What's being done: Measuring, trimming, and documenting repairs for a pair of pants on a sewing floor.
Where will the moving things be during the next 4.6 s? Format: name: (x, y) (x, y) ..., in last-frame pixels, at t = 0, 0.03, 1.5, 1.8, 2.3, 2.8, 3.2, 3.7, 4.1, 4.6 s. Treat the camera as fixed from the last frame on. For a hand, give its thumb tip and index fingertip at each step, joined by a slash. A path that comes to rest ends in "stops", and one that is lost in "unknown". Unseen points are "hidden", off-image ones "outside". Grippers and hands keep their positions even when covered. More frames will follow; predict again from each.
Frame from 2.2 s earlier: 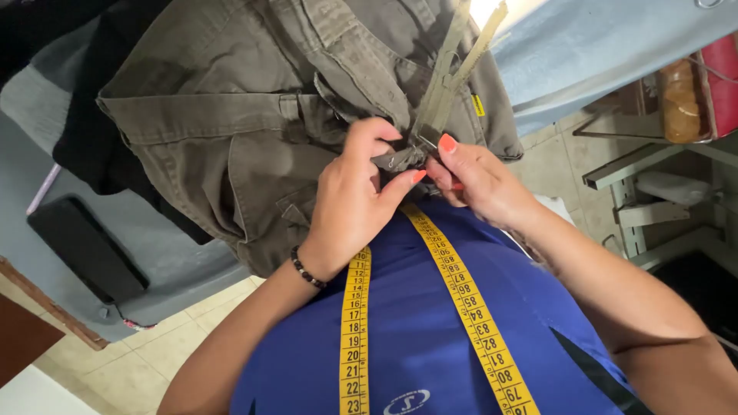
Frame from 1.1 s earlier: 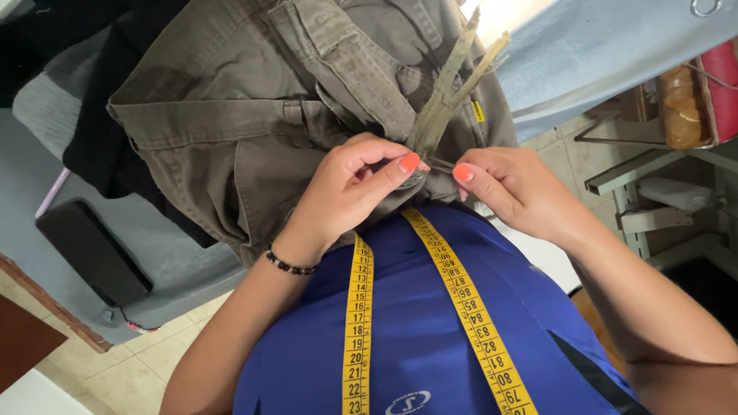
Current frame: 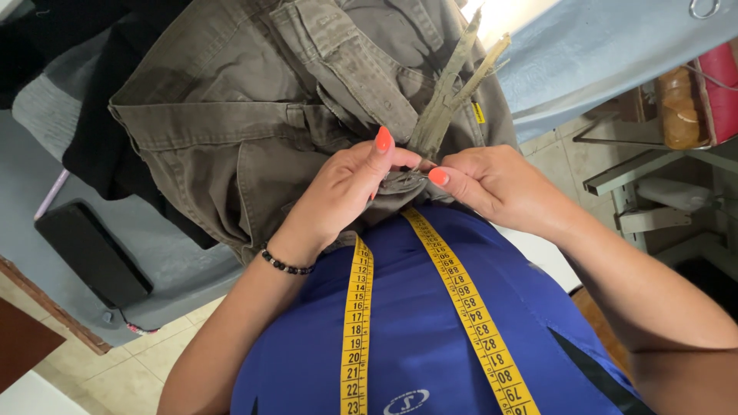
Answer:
olive cargo pants: (314, 115) (313, 115) (273, 125) (281, 127) (296, 124) (302, 120) stops
blue-handled thread snips: (429, 171) (429, 170) (473, 161) (449, 182) (438, 172) (457, 177) (438, 197) (421, 195) (413, 194) (419, 201)
left hand: (387, 136)/(419, 159) (387, 136)/(420, 160) (358, 151)/(423, 177) (406, 195)/(408, 179) (419, 204)/(412, 191) (419, 210)/(427, 170) (417, 209)/(426, 167) (421, 211)/(430, 169) (415, 212)/(425, 166) (413, 211)/(429, 166)
right hand: (435, 170)/(461, 199) (435, 170)/(461, 199) (435, 191)/(447, 180) (439, 184)/(404, 169) (423, 173)/(426, 157) (483, 174)/(466, 178) (453, 190)/(447, 193) (431, 201)/(435, 193) (425, 209)/(431, 193) (430, 217)/(443, 199)

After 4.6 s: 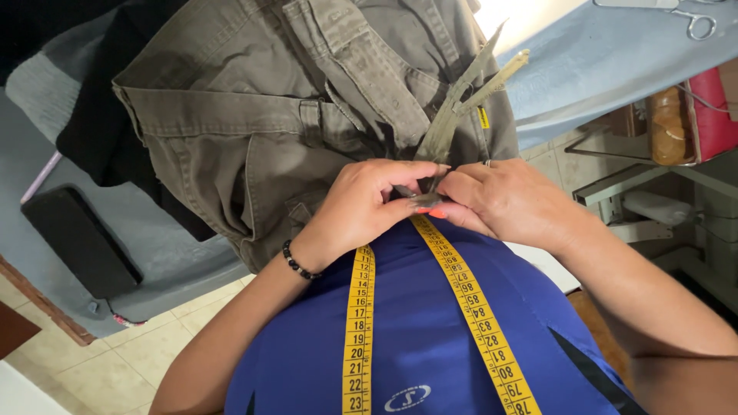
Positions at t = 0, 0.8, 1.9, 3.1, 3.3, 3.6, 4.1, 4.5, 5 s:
olive cargo pants: (317, 115) (321, 109) (330, 108) (335, 115) (340, 109) (403, 164) (337, 97) (353, 98) (355, 101)
blue-handled thread snips: (427, 197) (451, 153) (472, 196) (439, 183) (482, 159) outside (454, 115) (463, 123) (464, 125)
left hand: (420, 207)/(438, 162) (398, 201)/(380, 170) (390, 191)/(393, 190) (391, 201)/(383, 197) (380, 182)/(382, 187) outside (364, 158)/(363, 148) (278, 220)/(271, 200) (398, 157)/(379, 156)
right hand: (437, 213)/(449, 196) (426, 182)/(419, 147) (461, 204)/(461, 187) (408, 182)/(439, 195) (439, 159)/(457, 171) (435, 18)/outside (424, 122)/(441, 136) (433, 124)/(450, 139) (413, 140)/(432, 120)

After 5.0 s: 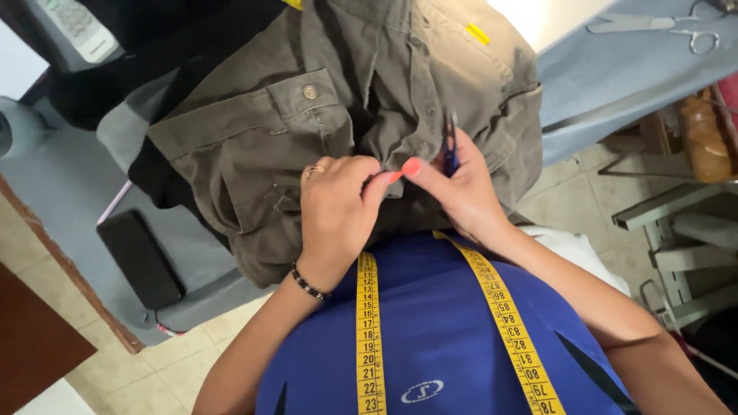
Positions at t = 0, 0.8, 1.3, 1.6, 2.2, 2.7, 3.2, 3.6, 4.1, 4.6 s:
blue-handled thread snips: (450, 145) (428, 123) (418, 117) (425, 124) (414, 178) (410, 175) (409, 174) (410, 178) (437, 145) (407, 177)
left hand: (393, 176)/(376, 176) (376, 176)/(374, 167) (380, 175)/(382, 166) (390, 178)/(389, 165) (383, 178)/(387, 168) stops
right hand: (403, 161)/(421, 142) (388, 135)/(399, 128) (384, 132)/(394, 126) (385, 131)/(397, 118) (423, 179)/(415, 192) (417, 176)/(413, 188) (415, 177)/(416, 192) (416, 173)/(430, 207) (443, 141)/(432, 172) (412, 176)/(412, 192)

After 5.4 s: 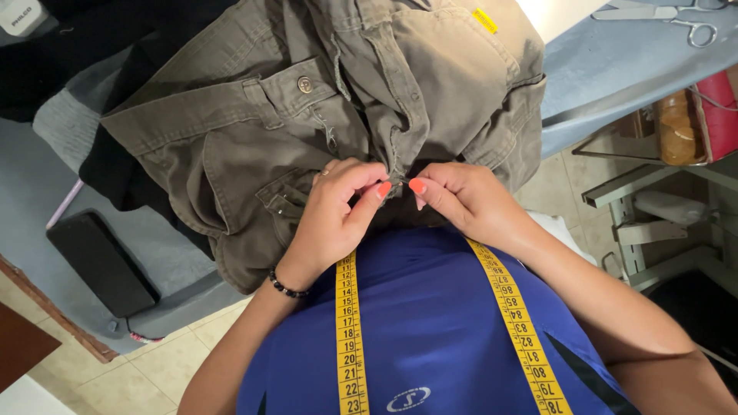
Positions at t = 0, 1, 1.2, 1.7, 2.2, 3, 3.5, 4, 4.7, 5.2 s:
blue-handled thread snips: (408, 182) (403, 181) (407, 185) (409, 184) (406, 182) (403, 179) (410, 188) (402, 191) (411, 175) (418, 165)
right hand: (415, 181)/(417, 204) (410, 180)/(405, 197) (416, 188)/(411, 189) (417, 188)/(415, 192) (414, 182)/(413, 202) (409, 172)/(421, 208) (421, 196)/(417, 195) (407, 200)/(408, 189) (401, 178)/(401, 165) (400, 169)/(406, 158)

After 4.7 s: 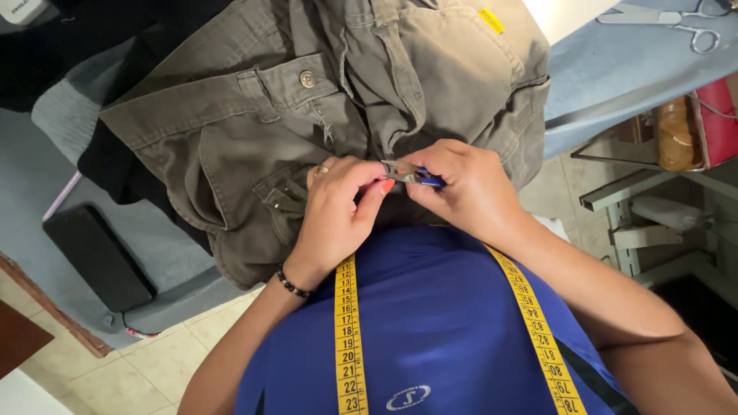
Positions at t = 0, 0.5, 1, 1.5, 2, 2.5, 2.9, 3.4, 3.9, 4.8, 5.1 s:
blue-handled thread snips: (414, 174) (421, 164) (414, 169) (439, 163) (412, 196) (409, 194) (405, 188) (399, 189) (397, 188) (428, 165) (396, 174)
left hand: (385, 186)/(385, 179) (385, 190)/(384, 181) (391, 191)/(385, 185) (392, 198)/(388, 189) (390, 199)/(386, 192) (389, 199)/(385, 192) (388, 196)/(385, 190) (387, 197)/(381, 195) (384, 199)/(376, 196) (348, 179)/(346, 173) (357, 182)/(357, 164)
right hand: (404, 177)/(404, 164) (403, 168)/(410, 157) (401, 178)/(409, 156) (416, 176)/(421, 158) (423, 198)/(413, 203) (418, 197)/(414, 200) (415, 182)/(418, 218) (407, 193)/(423, 206) (401, 194)/(417, 196) (414, 174)/(428, 169) (380, 179)/(365, 148)

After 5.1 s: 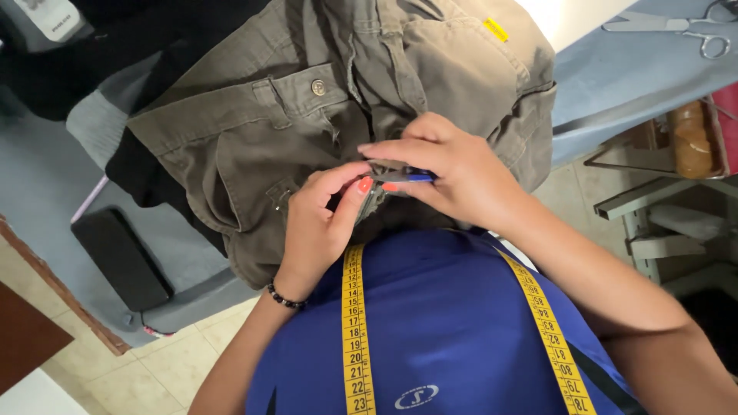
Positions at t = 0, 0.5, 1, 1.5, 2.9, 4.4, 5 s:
blue-handled thread snips: (402, 174) (412, 153) (414, 153) (430, 161) (415, 175) (406, 196) (400, 198)
left hand: (365, 183)/(366, 166) (359, 172)/(359, 165) (395, 189)/(370, 175) (365, 176)/(362, 175) (381, 179)/(367, 213) (376, 190)/(371, 216) (378, 200)/(374, 221)
right hand: (387, 180)/(372, 150) (394, 157)/(393, 137) (393, 160)/(397, 144) (389, 167)/(407, 161) (401, 183)/(408, 170) (413, 184)/(424, 231) (408, 188)/(424, 235)

